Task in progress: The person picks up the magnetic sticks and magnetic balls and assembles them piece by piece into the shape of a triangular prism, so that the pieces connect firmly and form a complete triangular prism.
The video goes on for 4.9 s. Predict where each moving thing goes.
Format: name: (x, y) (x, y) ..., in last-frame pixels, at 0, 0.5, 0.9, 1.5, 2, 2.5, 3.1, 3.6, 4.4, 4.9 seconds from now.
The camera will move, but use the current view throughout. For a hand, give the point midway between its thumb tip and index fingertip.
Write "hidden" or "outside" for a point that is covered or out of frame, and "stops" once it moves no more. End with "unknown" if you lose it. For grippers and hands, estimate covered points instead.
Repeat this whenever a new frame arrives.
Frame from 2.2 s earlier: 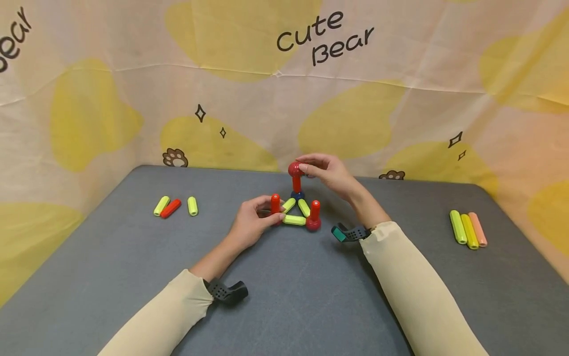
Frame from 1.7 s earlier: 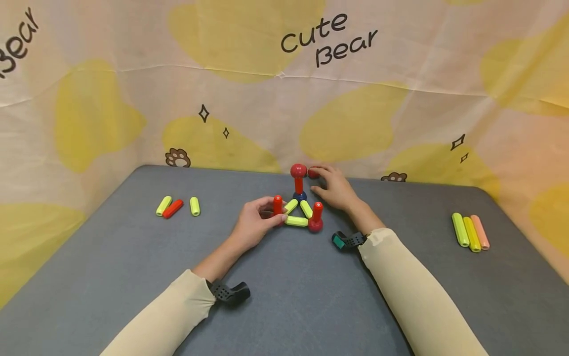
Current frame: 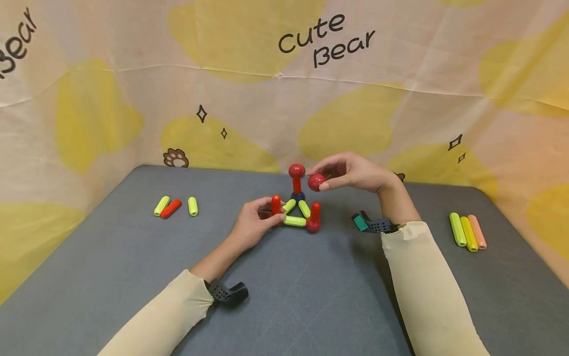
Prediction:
red magnetic ball: (317, 182) (316, 197) (319, 198) (319, 198) (319, 198) (319, 198) hidden hidden (319, 199) (323, 198)
red magnetic ball: hidden hidden hidden (306, 180) (307, 181) (314, 149) (280, 188) stops
right hand: (311, 182) (313, 199) (308, 165) (300, 179) (296, 182) (302, 153) (270, 192) (268, 196) (312, 207) (312, 213)

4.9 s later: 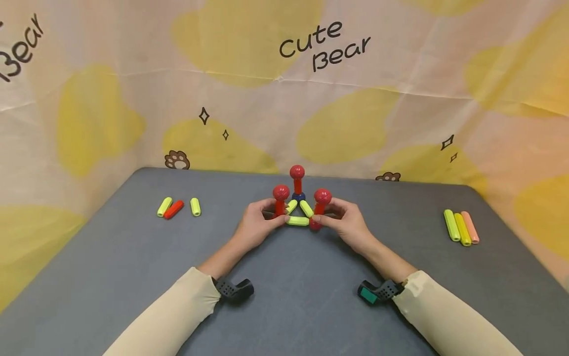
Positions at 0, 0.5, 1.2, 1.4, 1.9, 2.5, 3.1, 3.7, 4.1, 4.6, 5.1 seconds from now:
red magnetic ball: (297, 172) (297, 172) (297, 172) (297, 172) (297, 172) (297, 172) (297, 172) (297, 172) (297, 171) (286, 177) (276, 182)
red magnetic ball: (323, 197) (322, 196) (322, 196) (322, 196) (322, 196) (322, 196) (322, 196) (322, 196) (324, 192) (322, 177) (320, 177)
red magnetic ball: (281, 193) (281, 193) (281, 193) (281, 193) (281, 193) (281, 193) hidden hidden (284, 188) (314, 205) (312, 204)
short lime-green magnetic stick: (196, 207) (196, 207) (195, 206) (199, 207) (207, 209) (246, 184) (306, 186) (305, 194) (305, 192) (319, 190) (317, 189)
left hand: (284, 212) (261, 202) (191, 208) (197, 209) (208, 211) (246, 187) (305, 191) (303, 197) (299, 196) (316, 192) (282, 182)
right hand: (312, 211) (310, 216) (310, 217) (309, 217) (309, 219) (309, 219) (309, 219) (309, 219) (314, 211) (318, 209) (301, 223)

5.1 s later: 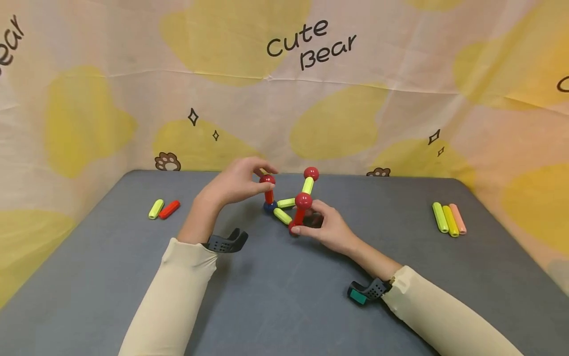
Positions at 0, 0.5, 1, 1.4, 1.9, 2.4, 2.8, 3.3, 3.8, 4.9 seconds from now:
red magnetic ball: (311, 174) (308, 165) stops
red magnetic ball: (303, 202) (317, 191) (318, 186) stops
short lime-green magnetic stick: (308, 186) (313, 176) stops
short red magnetic stick: (169, 210) (169, 210) (169, 210) (169, 210) (169, 210) (181, 208) (211, 195) (268, 161) (283, 165) (296, 169)
left hand: (273, 181) (276, 187) (262, 179) (188, 186) (174, 200) (181, 210) (212, 196) (270, 155) (285, 157) (298, 167)
right hand: (293, 221) (302, 214) (304, 211) stops

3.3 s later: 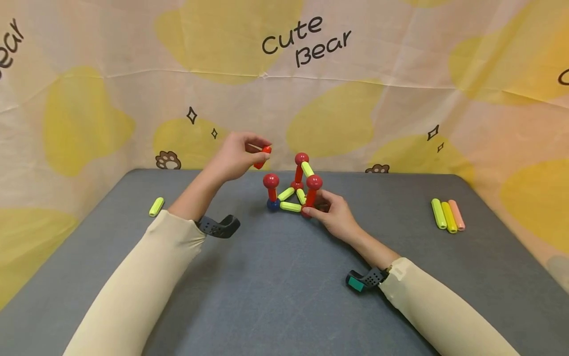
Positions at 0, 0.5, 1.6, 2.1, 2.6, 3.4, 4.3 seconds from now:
short red magnetic stick: (262, 157) (279, 161) (294, 165) stops
left hand: (266, 152) (281, 154) (295, 164) (290, 172) (286, 171) (273, 179) (169, 192)

